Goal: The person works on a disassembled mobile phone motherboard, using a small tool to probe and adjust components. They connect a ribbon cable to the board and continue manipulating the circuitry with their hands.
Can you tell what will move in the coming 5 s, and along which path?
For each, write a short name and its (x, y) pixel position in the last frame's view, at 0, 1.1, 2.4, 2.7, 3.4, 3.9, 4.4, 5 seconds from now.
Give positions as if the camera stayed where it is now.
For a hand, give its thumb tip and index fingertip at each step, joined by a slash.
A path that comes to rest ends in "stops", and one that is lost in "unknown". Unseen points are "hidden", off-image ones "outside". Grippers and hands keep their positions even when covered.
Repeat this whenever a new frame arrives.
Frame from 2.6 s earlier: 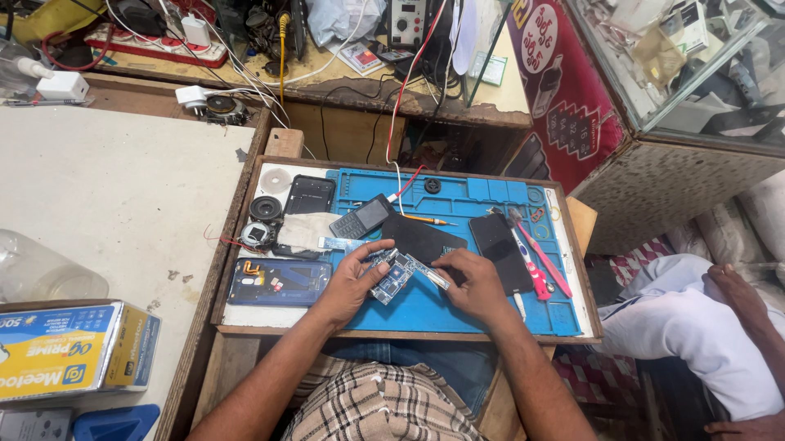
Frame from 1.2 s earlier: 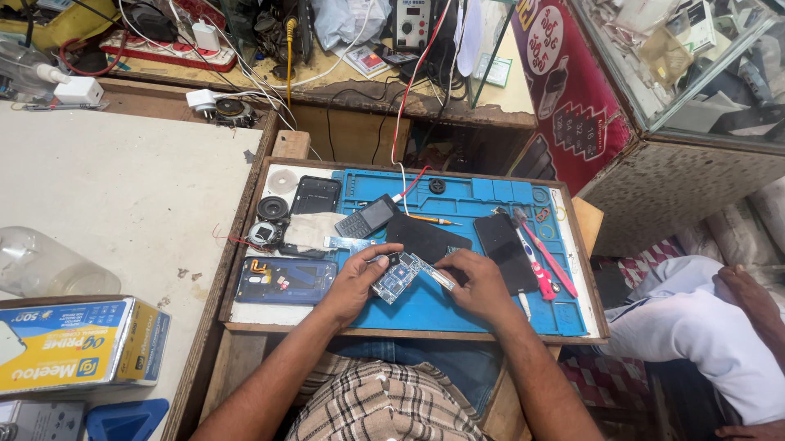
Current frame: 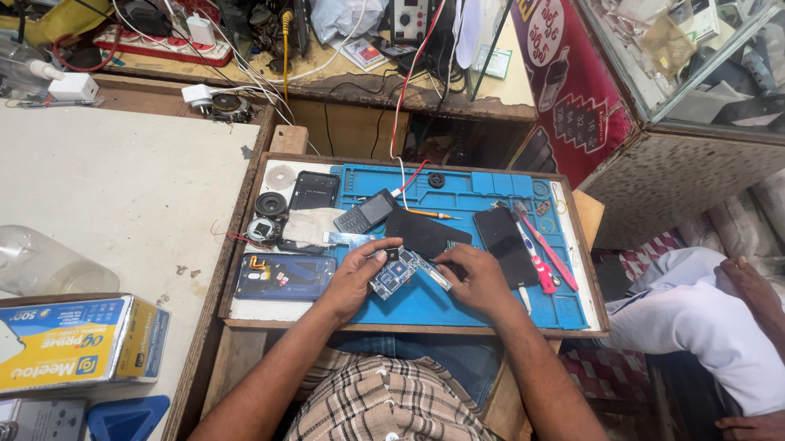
left hand: (385, 253)/(401, 243) (388, 269)/(397, 252) (387, 258)/(400, 247) (390, 260)/(395, 239) (399, 268)/(395, 231) (398, 269)/(397, 230) stops
right hand: (439, 269)/(439, 261) (440, 281)/(440, 275) (434, 270)/(434, 259) (435, 270)/(434, 260) (429, 268)/(434, 247) (403, 283)/(413, 257) (406, 279)/(414, 259) (410, 279)/(414, 259)

